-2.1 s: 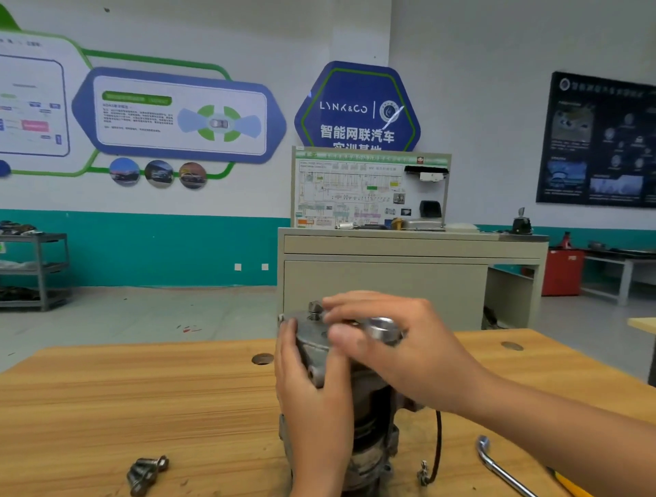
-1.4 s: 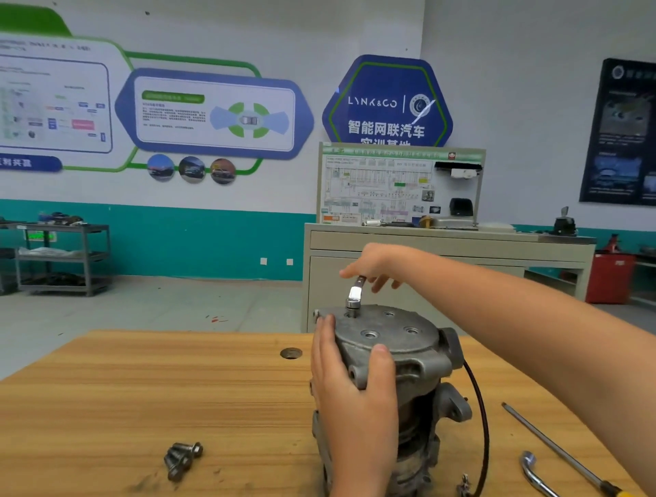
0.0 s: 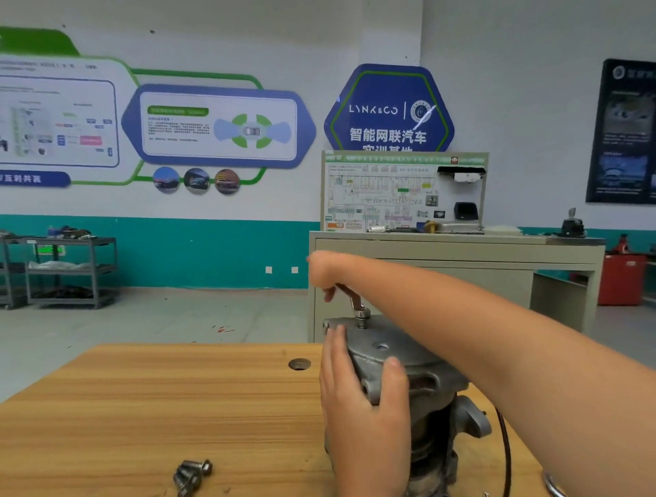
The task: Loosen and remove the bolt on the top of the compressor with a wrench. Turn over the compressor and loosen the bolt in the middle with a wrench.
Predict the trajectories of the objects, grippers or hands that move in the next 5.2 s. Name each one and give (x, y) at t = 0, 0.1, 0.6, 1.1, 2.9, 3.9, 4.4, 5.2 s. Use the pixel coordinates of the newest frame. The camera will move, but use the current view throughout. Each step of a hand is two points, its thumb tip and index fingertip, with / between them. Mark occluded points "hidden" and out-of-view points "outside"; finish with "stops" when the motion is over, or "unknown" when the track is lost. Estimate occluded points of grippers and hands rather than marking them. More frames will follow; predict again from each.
gray metal compressor with black pulley: (408, 422) (405, 424) (406, 428) (410, 419) (412, 451) (414, 445) stops
silver double-ended ring wrench: (342, 288) (350, 291) (448, 336) (345, 288) (435, 376) (490, 288) (474, 325) (530, 371)
short steel bolt: (362, 322) (362, 322) (364, 326) (361, 321) hidden hidden (306, 255) (209, 423)
left hand: (393, 363)/(343, 311) (394, 361)/(346, 306) (392, 360)/(341, 310) (391, 360)/(343, 313) (370, 352)/(338, 316) (375, 312)/(364, 296) (293, 240)/(296, 228) (177, 467)/(174, 428)
right hand: (315, 279)/(312, 273) (281, 280)/(259, 259) (485, 320)/(446, 307) (311, 275)/(316, 277) (365, 356)/(354, 371) (480, 270)/(464, 269) (463, 300)/(447, 302) (483, 330)/(467, 330)

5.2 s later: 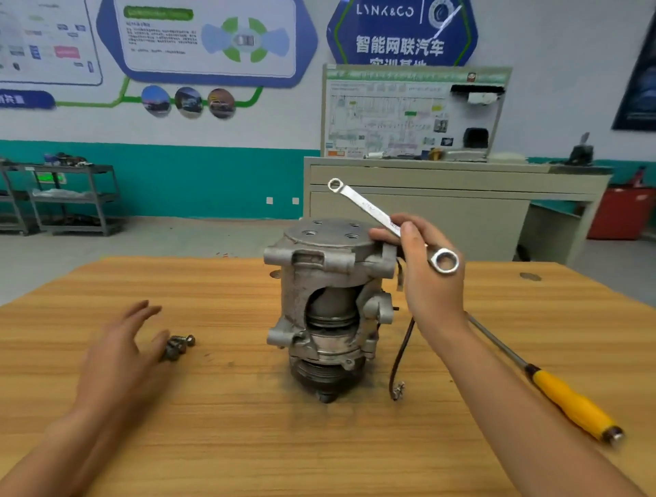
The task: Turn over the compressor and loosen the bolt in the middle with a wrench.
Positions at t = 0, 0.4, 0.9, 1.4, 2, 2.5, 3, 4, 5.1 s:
gray metal compressor with black pulley: (328, 305) (340, 309) (344, 309) (342, 311) (334, 308) (331, 310) (332, 311) (335, 332) (337, 308)
silver double-ended ring wrench: (390, 224) (563, 335) (532, 354) (517, 373) (512, 370) stops
short steel bolt: (185, 298) (161, 351) stops
left hand: (166, 334)/(162, 308) (310, 264)/(307, 232) (311, 269)/(306, 234) (310, 269)/(307, 234) (311, 342)/(290, 304) (303, 336)/(279, 332) (298, 330)/(268, 339) (308, 378)/(279, 287) (314, 297)/(297, 256)
right hand: (404, 219)/(387, 217) (584, 331)/(566, 328) (514, 337)/(514, 344) (533, 378)/(519, 365) (409, 290)/(395, 289) (382, 297)/(367, 281) (362, 323)/(361, 296) (375, 329)/(363, 299) (378, 265)/(363, 248)

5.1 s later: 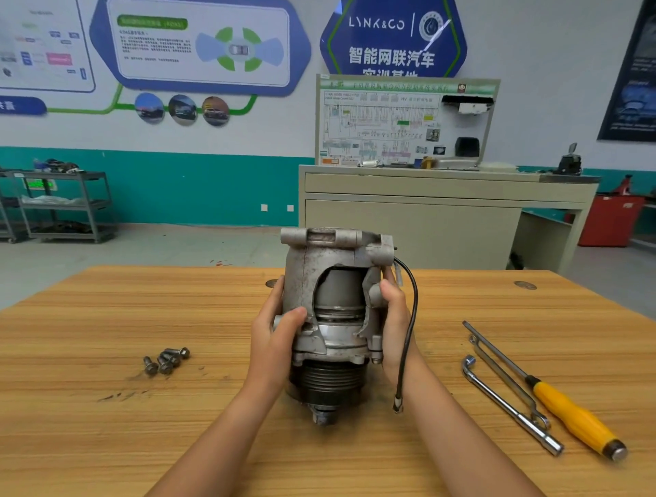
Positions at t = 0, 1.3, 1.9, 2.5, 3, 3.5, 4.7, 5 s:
gray metal compressor with black pulley: (333, 320) (342, 298) (347, 308) (337, 309) stops
left hand: (310, 309)/(292, 266) (322, 271)/(324, 280) (335, 268)/(335, 279) (308, 277)/(302, 286) (301, 301)/(313, 313) (301, 290)/(324, 305) (302, 299)/(320, 305) (312, 293)/(324, 308)
right hand: (374, 276)/(358, 258) (379, 261)/(368, 277) (383, 267)/(373, 289) (444, 290)/(438, 290) (370, 310)/(380, 316) (367, 313)/(367, 348) (363, 322)/(374, 316) (359, 322)/(376, 315)

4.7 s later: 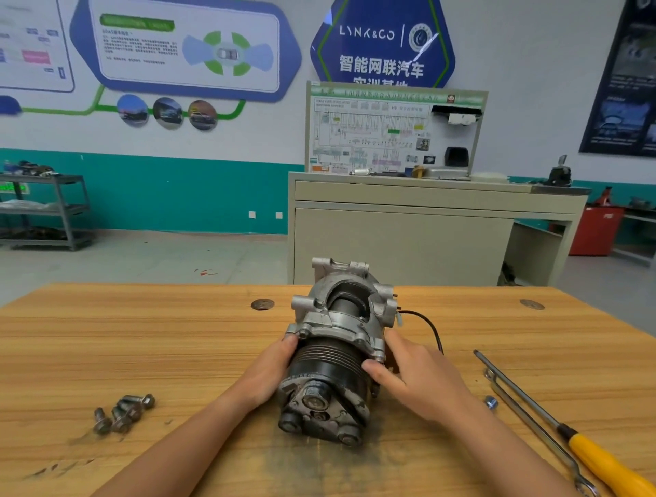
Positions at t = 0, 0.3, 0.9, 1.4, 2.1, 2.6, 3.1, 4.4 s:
gray metal compressor with black pulley: (336, 346) (336, 347) (331, 355) (296, 392) (313, 354) (319, 351) (317, 349) (322, 360)
silver double-ended ring wrench: (535, 427) (535, 427) (535, 427) (535, 427) (535, 427) (535, 427) (535, 427) (492, 367)
left hand: (293, 331)/(315, 339) (305, 325)/(319, 341) (283, 335)/(302, 346) unknown
right hand: (370, 367)/(380, 353) (364, 366)/(381, 350) (365, 339)/(389, 366) (347, 343)/(394, 391) (363, 288)/(359, 327) (297, 385)/(383, 309) (414, 374)/(429, 346) (480, 374)/(459, 358)

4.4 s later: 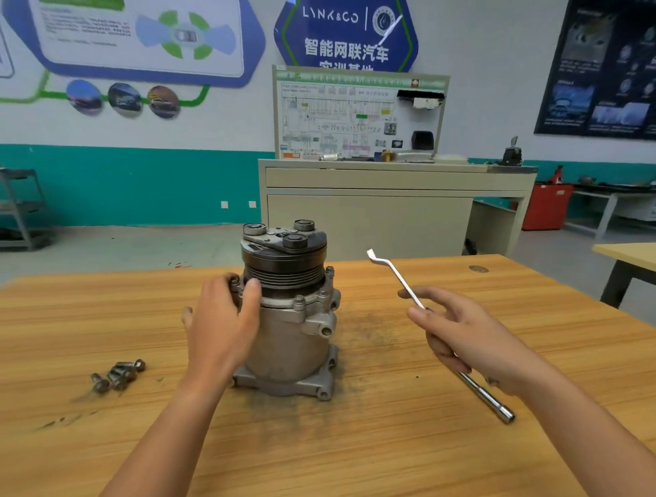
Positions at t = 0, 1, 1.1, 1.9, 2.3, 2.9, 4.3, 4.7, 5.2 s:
silver double-ended ring wrench: (422, 306) (405, 308) (406, 307) (402, 296) (403, 294) (405, 296) (404, 282) (370, 257) (401, 293)
left hand: (255, 276)/(252, 281) (280, 359)/(214, 315) (284, 379)/(246, 343) (289, 368)/(232, 330) (279, 380)/(247, 348) (280, 379)/(249, 345) (258, 309)/(245, 269) stops
right hand: (405, 305)/(390, 295) (380, 306)/(371, 305) (378, 309)/(369, 306) (377, 297)/(375, 292) (386, 295)/(380, 294) (405, 289)/(357, 265) (402, 276)/(356, 256) (375, 266)/(369, 259) (371, 292)/(371, 299)

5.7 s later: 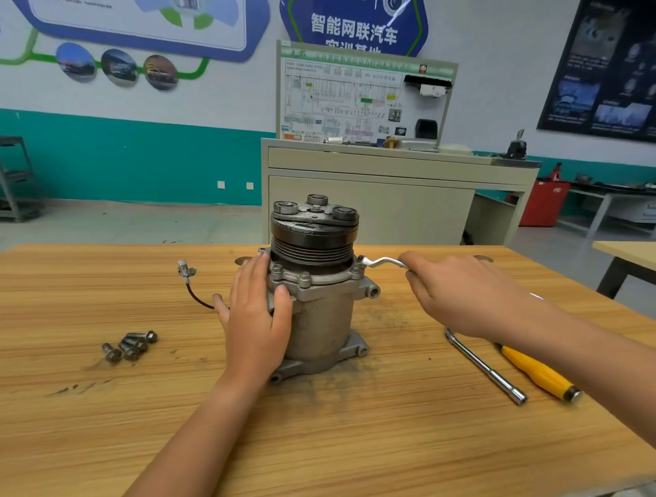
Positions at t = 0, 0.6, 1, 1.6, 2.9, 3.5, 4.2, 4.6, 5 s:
silver double-ended ring wrench: (441, 277) (437, 275) (440, 274) (437, 258) (442, 278) (373, 236) (431, 291) (425, 274) (366, 240)
right hand: (402, 266)/(396, 263) (409, 268)/(394, 260) (399, 266)/(391, 264) (418, 259)/(370, 235) (411, 275)/(372, 240) (376, 231)/(367, 234) (418, 286)/(386, 252) (421, 281)/(383, 253) (379, 243)/(366, 240)

